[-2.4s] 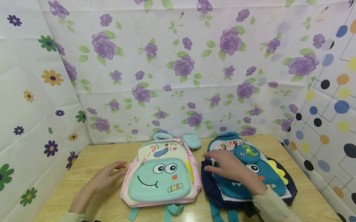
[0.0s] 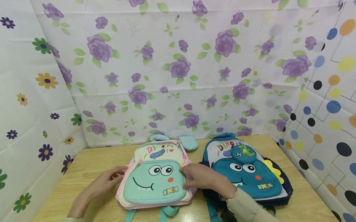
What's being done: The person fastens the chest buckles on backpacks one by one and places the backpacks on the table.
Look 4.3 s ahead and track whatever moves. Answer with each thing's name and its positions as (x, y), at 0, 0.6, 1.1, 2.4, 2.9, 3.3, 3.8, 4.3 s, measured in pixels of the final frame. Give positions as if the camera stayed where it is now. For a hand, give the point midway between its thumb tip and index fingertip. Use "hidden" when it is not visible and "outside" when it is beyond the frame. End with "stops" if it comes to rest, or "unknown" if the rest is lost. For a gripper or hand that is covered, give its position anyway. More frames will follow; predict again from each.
pink and mint dinosaur backpack: (157, 173) (154, 173) (151, 170) (150, 165) (146, 164) (145, 163) stops
left hand: (127, 170) (123, 166) (121, 159) (132, 144) (135, 139) (139, 134) (144, 130) (154, 129)
right hand: (179, 177) (176, 179) (173, 180) (169, 184) (164, 184) (161, 183) (153, 184) (149, 186)

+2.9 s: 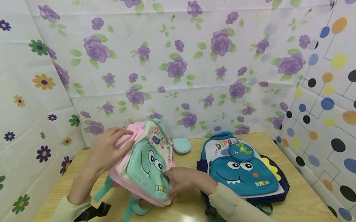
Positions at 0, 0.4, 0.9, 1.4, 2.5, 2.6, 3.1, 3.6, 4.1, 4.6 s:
pink and mint dinosaur backpack: (144, 163) (142, 162) (139, 162) (140, 162) (156, 162) (158, 162) (165, 162) (169, 163) (172, 164) (175, 164)
left hand: (132, 138) (137, 133) (141, 130) (151, 128) (169, 126) (172, 126) (186, 136) (175, 143) (155, 153) (150, 157)
right hand: (162, 183) (159, 182) (151, 183) (147, 185) (178, 146) (177, 146) (183, 144) (189, 143) (194, 143) (199, 143)

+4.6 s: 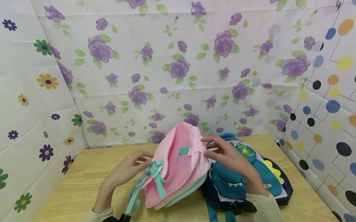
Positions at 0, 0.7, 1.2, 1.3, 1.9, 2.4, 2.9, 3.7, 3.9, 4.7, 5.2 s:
pink and mint dinosaur backpack: (177, 165) (174, 168) (167, 171) (166, 171) (162, 173) stops
left hand: (152, 157) (153, 169) (150, 171) (149, 171) (147, 173) (146, 174) (147, 173) (148, 173) (149, 173) (150, 179) (150, 180)
right hand: (201, 145) (199, 152) (193, 162) (192, 164) (189, 171) (190, 173) (187, 166) (168, 169) (165, 169) (159, 172) (159, 176)

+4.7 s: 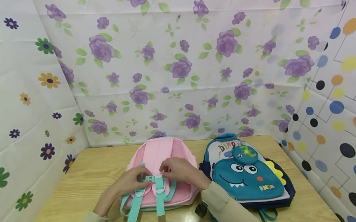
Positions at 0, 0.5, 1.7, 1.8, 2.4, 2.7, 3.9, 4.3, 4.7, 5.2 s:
right hand: (160, 172) (160, 176) (159, 184) (160, 183) (160, 181) (159, 180) (161, 178) (162, 179) (156, 177) (155, 179)

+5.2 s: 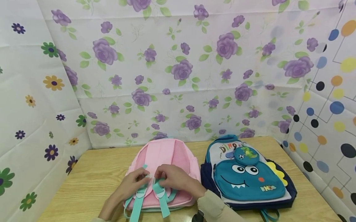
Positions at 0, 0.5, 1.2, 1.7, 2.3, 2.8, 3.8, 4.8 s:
left hand: (149, 176) (149, 175) (149, 173) (146, 170) (147, 171) (150, 173) (151, 173) (153, 169)
right hand: (157, 179) (156, 179) (154, 177) (153, 171) (156, 172) (156, 175) (157, 172) (154, 170)

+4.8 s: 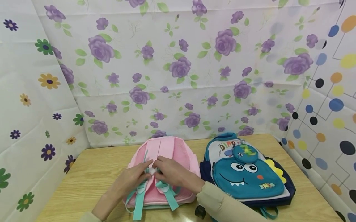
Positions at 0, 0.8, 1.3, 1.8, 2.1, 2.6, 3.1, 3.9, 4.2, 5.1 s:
blue dinosaur backpack: (245, 172) (245, 172) (245, 172) (245, 172) (245, 172) (245, 172) (245, 172) (244, 172) (247, 172) (255, 173)
left hand: (151, 168) (151, 169) (161, 168) (175, 165) (180, 165) (195, 165) (203, 169) (213, 175) (217, 177) (224, 177)
right hand: (153, 169) (159, 169) (173, 162) (187, 157) (195, 155) (212, 154) (230, 154) (254, 157) (260, 159) (271, 159)

